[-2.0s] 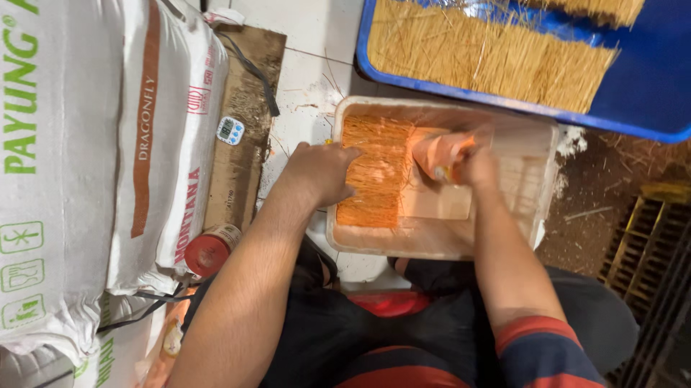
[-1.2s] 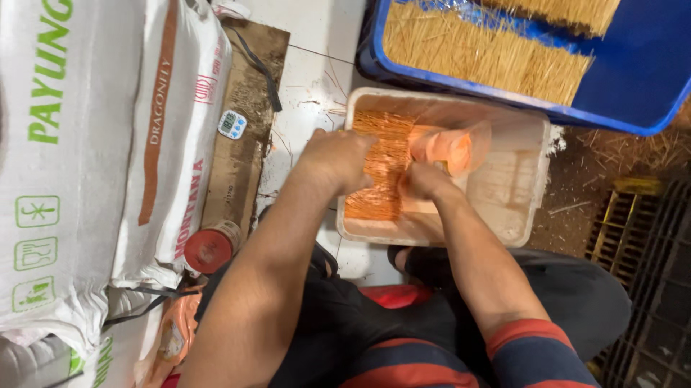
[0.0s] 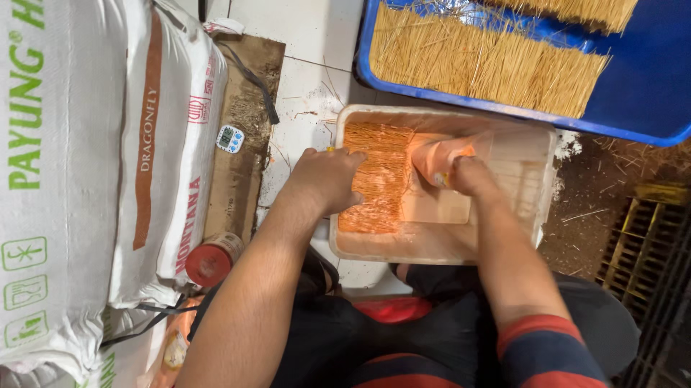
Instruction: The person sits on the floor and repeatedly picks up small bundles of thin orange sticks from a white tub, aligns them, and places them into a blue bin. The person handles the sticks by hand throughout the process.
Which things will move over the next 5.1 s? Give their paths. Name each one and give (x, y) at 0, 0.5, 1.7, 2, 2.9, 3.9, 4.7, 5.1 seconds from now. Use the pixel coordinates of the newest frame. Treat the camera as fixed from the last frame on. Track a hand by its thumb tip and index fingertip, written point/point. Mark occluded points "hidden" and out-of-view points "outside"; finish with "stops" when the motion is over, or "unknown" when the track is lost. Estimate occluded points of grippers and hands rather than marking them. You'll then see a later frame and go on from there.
left hand: (360, 202)/(362, 156) (360, 200)/(362, 151) (362, 204)/(365, 154) (359, 206)/(361, 155) (354, 224)/(356, 172) (356, 221)/(361, 173) (356, 213)/(363, 169) (356, 213)/(363, 170)
right hand: (451, 173)/(454, 166) (459, 149)/(466, 145) (418, 127)/(413, 128) (422, 146)/(416, 146) (405, 186)/(403, 197) (376, 210)/(378, 198) (377, 211)/(374, 189) (375, 215)/(374, 187)

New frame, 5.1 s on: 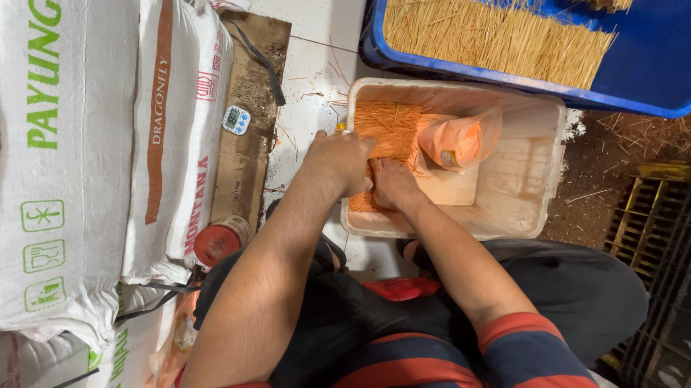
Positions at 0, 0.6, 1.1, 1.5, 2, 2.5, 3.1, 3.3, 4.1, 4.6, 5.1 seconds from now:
right hand: (379, 194)/(377, 167) (378, 194)/(377, 180) (370, 162)/(376, 175) (366, 164)/(374, 171) (386, 190)/(374, 158) (380, 198)/(381, 186) (389, 202)/(387, 189) (391, 194)/(382, 186) (376, 194)/(379, 168) (383, 197)/(378, 174) (383, 205)/(376, 171)

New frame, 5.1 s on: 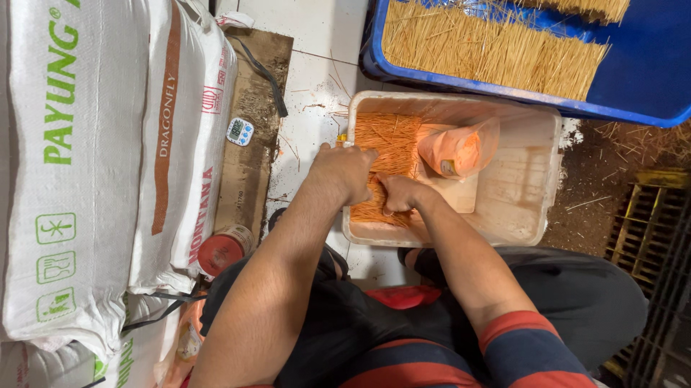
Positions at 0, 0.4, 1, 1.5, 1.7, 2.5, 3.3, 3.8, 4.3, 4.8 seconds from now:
right hand: (384, 213)/(377, 179) (392, 181)/(380, 163) (379, 189)/(378, 181) (419, 154)/(420, 156) (425, 155)/(413, 162) (415, 173)/(417, 177) (397, 181)/(394, 178) (387, 168)/(387, 162) (387, 167)/(386, 149) (383, 171)/(383, 151)

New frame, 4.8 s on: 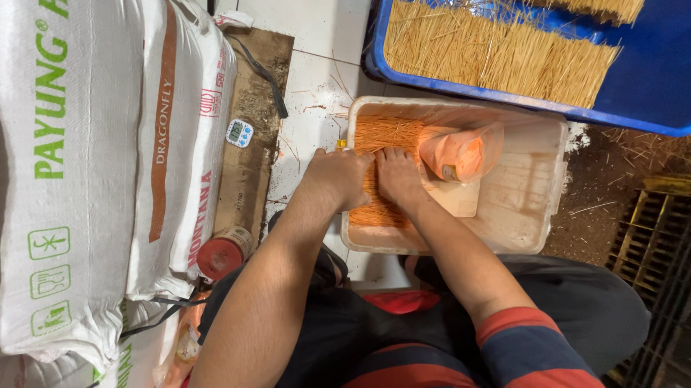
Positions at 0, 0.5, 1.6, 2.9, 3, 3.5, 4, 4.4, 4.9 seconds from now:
right hand: (384, 174)/(384, 155) (386, 186)/(381, 157) (382, 179)/(379, 163) (384, 168)/(379, 160) (386, 175)/(378, 164) (387, 148)/(386, 135) (392, 145)/(391, 135) (430, 134)/(427, 131) (427, 132)/(422, 146)

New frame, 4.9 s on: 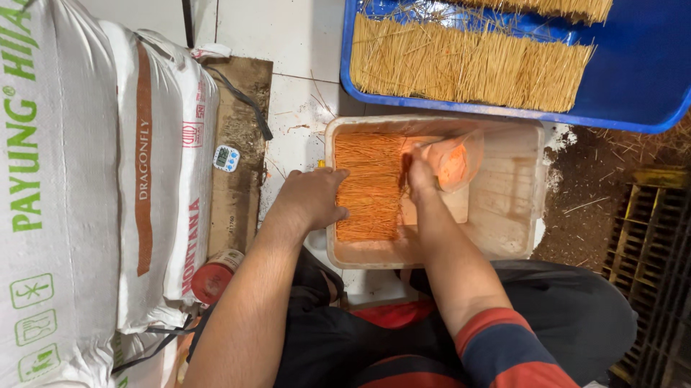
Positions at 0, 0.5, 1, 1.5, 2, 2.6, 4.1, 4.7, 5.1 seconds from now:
left hand: (345, 218)/(344, 171) (345, 223)/(344, 175) (344, 229)/(342, 179) (345, 232)/(343, 182) (345, 229)/(344, 180) (340, 221)/(340, 173) (346, 223)/(345, 179) (344, 219)/(343, 174) (349, 215)/(346, 171)
right hand: (412, 145)/(409, 159) (410, 171)/(400, 171) (399, 187)/(396, 196) (376, 215)/(381, 210) (407, 190)/(400, 200) (449, 163)/(447, 159) (379, 179)/(379, 175) (439, 177)/(442, 169) (370, 198)/(366, 199)

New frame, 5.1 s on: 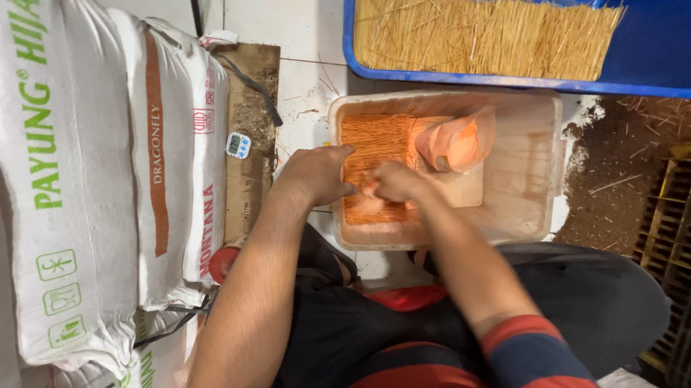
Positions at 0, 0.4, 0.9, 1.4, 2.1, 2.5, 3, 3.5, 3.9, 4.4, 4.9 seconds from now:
left hand: (353, 193)/(349, 149) (347, 197)/(348, 153) (349, 200)/(347, 154) (345, 201)/(344, 153) (348, 202)/(344, 153) stops
right hand: (377, 180)/(373, 181) (369, 169)/(373, 172) (402, 165)/(404, 162) (386, 190)/(406, 184) (402, 172)/(414, 168) (402, 166)/(419, 157) (377, 186)/(378, 167) (376, 202)/(376, 194) (378, 209)/(375, 188) (363, 194)/(367, 182) (377, 201)/(362, 175)

